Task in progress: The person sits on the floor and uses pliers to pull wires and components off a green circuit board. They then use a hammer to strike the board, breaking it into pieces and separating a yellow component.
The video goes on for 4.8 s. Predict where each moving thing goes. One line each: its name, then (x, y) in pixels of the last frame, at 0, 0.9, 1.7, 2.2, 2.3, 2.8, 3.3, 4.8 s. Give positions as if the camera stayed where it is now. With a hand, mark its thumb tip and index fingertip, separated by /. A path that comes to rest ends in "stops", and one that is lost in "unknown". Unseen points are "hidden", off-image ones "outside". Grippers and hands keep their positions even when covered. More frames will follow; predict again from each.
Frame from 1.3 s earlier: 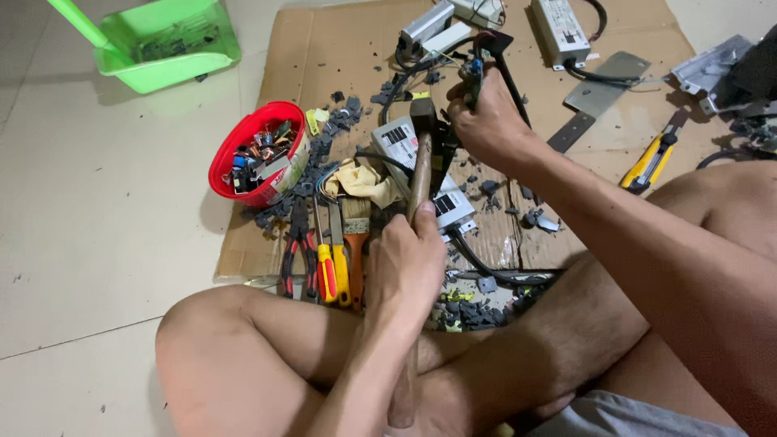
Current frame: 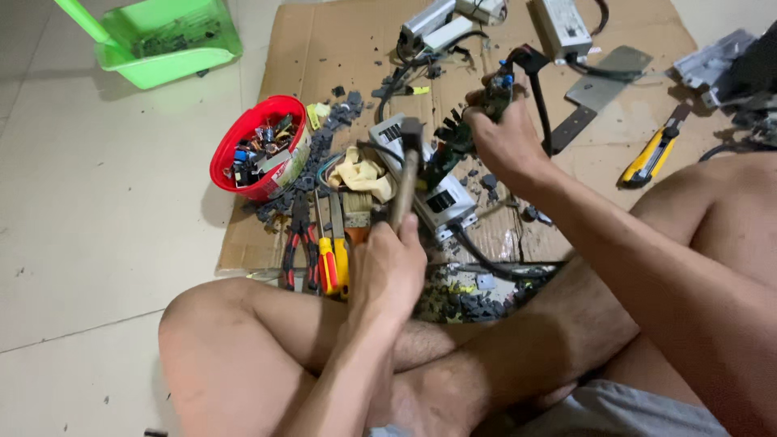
wooden-handled hammer: (399, 209) (405, 215) (373, 262) (418, 235) stops
green circuit board with cables: (471, 121) (477, 135) (482, 174) (478, 182) (480, 182) (519, 136) (524, 131) (524, 131)
small yellow-taped transformer: hidden hidden (412, 198) (405, 214) (406, 212) (392, 219) (408, 223) (462, 217)
left hand: (422, 223)/(408, 256) (415, 223)/(406, 253) (394, 209)/(383, 209) (415, 228)/(404, 229) (411, 223)/(396, 221) (386, 218)/(386, 219) (401, 226)/(400, 228) (409, 253)/(410, 275)
right hand: (464, 127)/(489, 101) (473, 134)/(492, 120) (492, 179)/(486, 182) (480, 179)/(472, 186) (486, 177)/(476, 187) (550, 131)/(534, 145) (424, 218)/(420, 211) (462, 201)/(443, 228)

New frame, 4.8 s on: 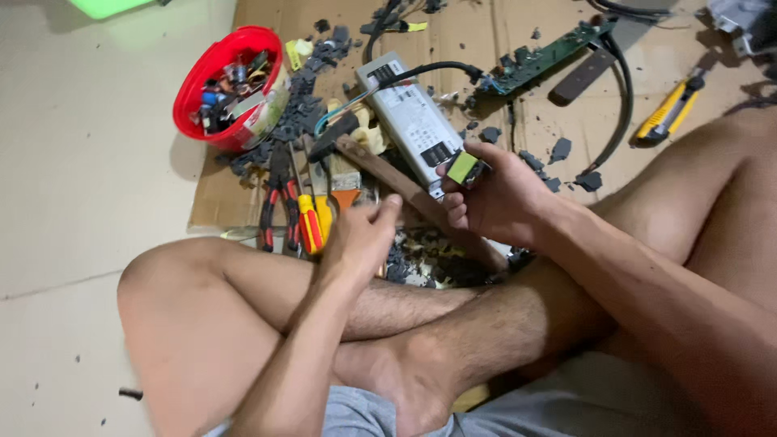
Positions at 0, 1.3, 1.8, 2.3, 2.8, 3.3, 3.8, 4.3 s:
small yellow-taped transformer: (463, 168) (446, 194) (447, 192) (454, 199) (453, 199) (448, 194) (457, 193) (461, 195)
yellow-handled knife: (322, 204) hidden (333, 215) (492, 228) (469, 226) (472, 216) (490, 235) (489, 220)
left hand: (401, 208)/(402, 231) (327, 211)/(315, 194) (322, 210)/(316, 207) (430, 201)/(450, 226) (422, 217)/(429, 218) (424, 208)/(429, 200) (454, 221)/(448, 193) (452, 218)/(448, 192)
right hand: (464, 149)/(441, 180) (456, 197)/(450, 203) (456, 188)/(446, 200) (467, 200)/(457, 207) (468, 198)/(459, 207) (463, 205)/(455, 203) (463, 208)/(461, 201) (467, 220)/(459, 178)

